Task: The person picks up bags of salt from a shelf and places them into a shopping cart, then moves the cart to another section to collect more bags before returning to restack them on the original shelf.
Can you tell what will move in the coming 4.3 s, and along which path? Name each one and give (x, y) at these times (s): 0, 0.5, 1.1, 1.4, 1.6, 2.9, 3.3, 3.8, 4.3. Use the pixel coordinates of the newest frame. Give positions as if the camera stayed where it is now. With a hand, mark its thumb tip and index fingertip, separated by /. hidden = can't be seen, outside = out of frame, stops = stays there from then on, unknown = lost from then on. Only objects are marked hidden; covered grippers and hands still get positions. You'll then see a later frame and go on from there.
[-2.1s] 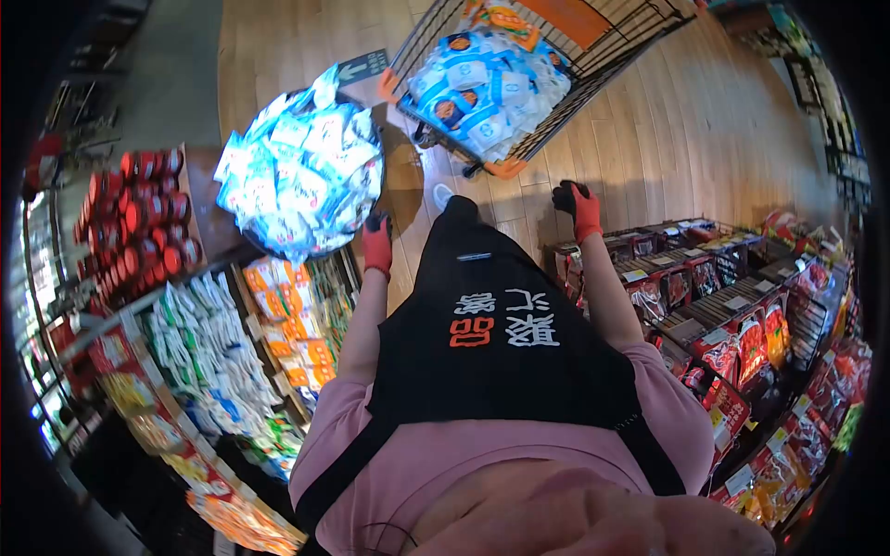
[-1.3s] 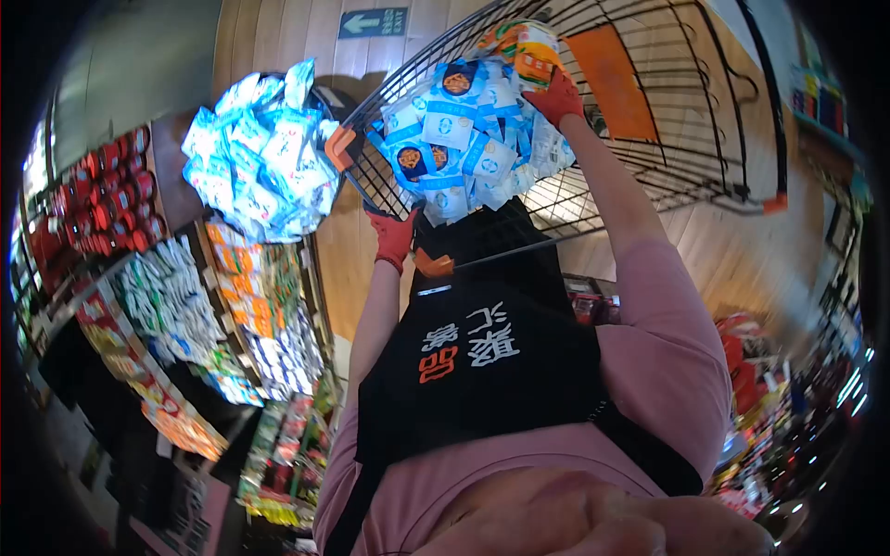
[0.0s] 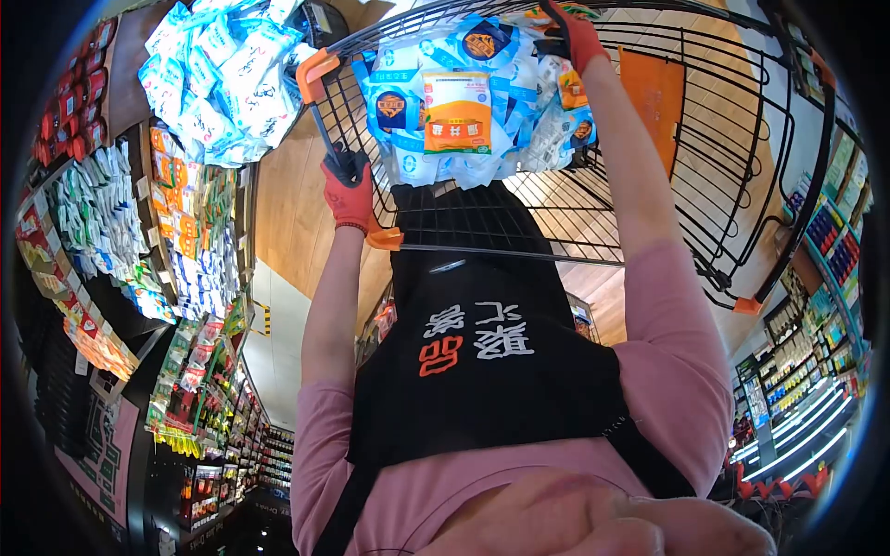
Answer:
wire shopping cart with orange trim: (556, 146) (544, 135) (551, 142) (537, 131) (539, 128) stops
orange and white salt bag: (551, 19) (563, 55) (447, 120) (447, 120) (447, 120) hidden hidden hidden hidden
orange and white salt bag: hidden hidden (563, 39) (547, 32) (559, 40) (454, 113) (454, 113) (455, 112) hidden
orange and white salt bag: hidden hidden hidden hidden hidden (578, 73) (571, 80) (573, 82) (464, 119)
left hand: (366, 164)/(342, 151) (365, 164)/(340, 152) (367, 164)/(341, 152) (367, 164)/(341, 154) (366, 163)/(340, 153) (466, 141)/(422, 117) (465, 139)/(426, 117) (446, 130)/(422, 112) (420, 113)/(433, 107)
right hand: (545, 20)/(548, 18) (573, 71)/(561, 60) (563, 61)/(554, 71) (553, 15)/(555, 22) (566, 38)/(563, 37) (564, 82)/(600, 77) (563, 90)/(585, 90) (569, 86)/(578, 82) (465, 124)/(499, 102)

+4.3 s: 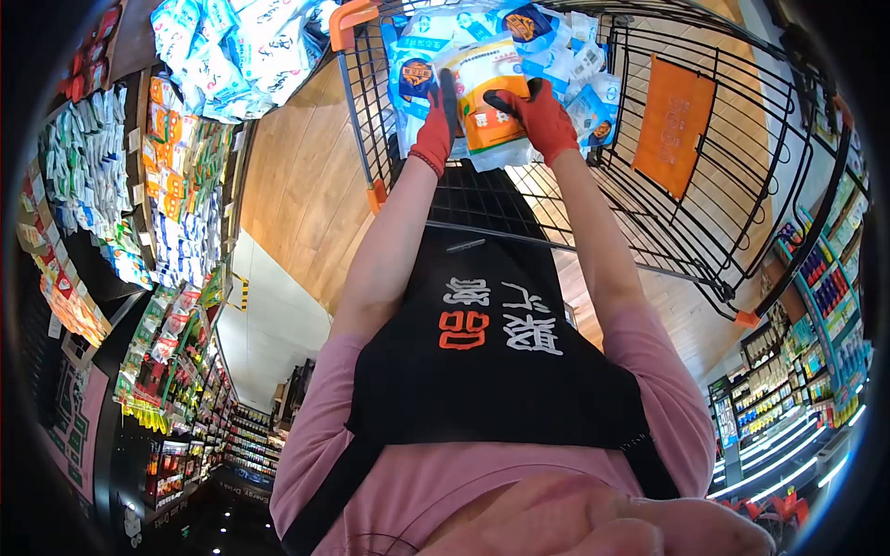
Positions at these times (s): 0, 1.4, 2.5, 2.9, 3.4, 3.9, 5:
wire shopping cart with orange trim: (577, 125) (577, 125) (577, 125) (577, 125) (577, 125) (577, 125) (565, 100)
orange and white salt bag: hidden (247, 222) (164, 216) (158, 198) (162, 156) stops
orange and white salt bag: (489, 97) (308, 225) (149, 132) (149, 122) stops
left hand: (452, 80)/(464, 79) (235, 254)/(230, 222) (146, 235)/(152, 218) (138, 221)/(142, 203) (205, 232)/(209, 233) (198, 257)/(199, 255) (207, 239)/(206, 227)
right hand: (502, 97)/(535, 83) (296, 257)/(313, 210) (135, 147)/(132, 142) (150, 197)/(140, 196) (156, 171)/(165, 147) (316, 254)/(314, 261) (343, 223)/(377, 193)

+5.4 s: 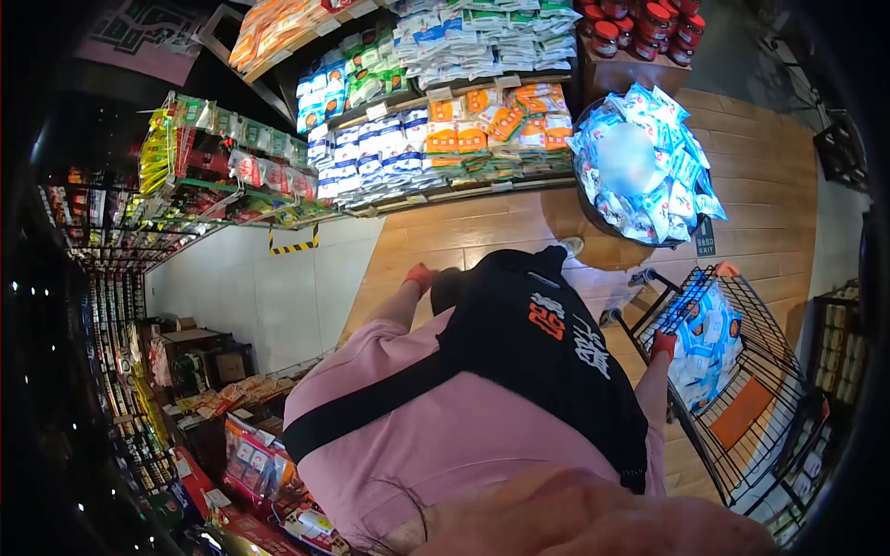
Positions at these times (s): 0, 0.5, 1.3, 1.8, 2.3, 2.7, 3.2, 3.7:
wire shopping cart with orange trim: (723, 375) (725, 373) (680, 368) (633, 354) (581, 338) (553, 313) (525, 289) (525, 264)
left hand: (436, 274)/(425, 272) (475, 202)/(468, 197) (428, 165)/(422, 165) (346, 198)/(342, 197) (343, 179)/(348, 177) (306, 194)/(308, 192) (295, 237)/(299, 227) (283, 243)/(284, 237)
right hand: (654, 327)/(667, 331) (655, 346)/(661, 343) (580, 297)/(582, 300) (504, 268)/(509, 270) (427, 249)/(433, 250) (384, 240)/(391, 239) (343, 260)/(350, 258) (338, 278)/(347, 274)

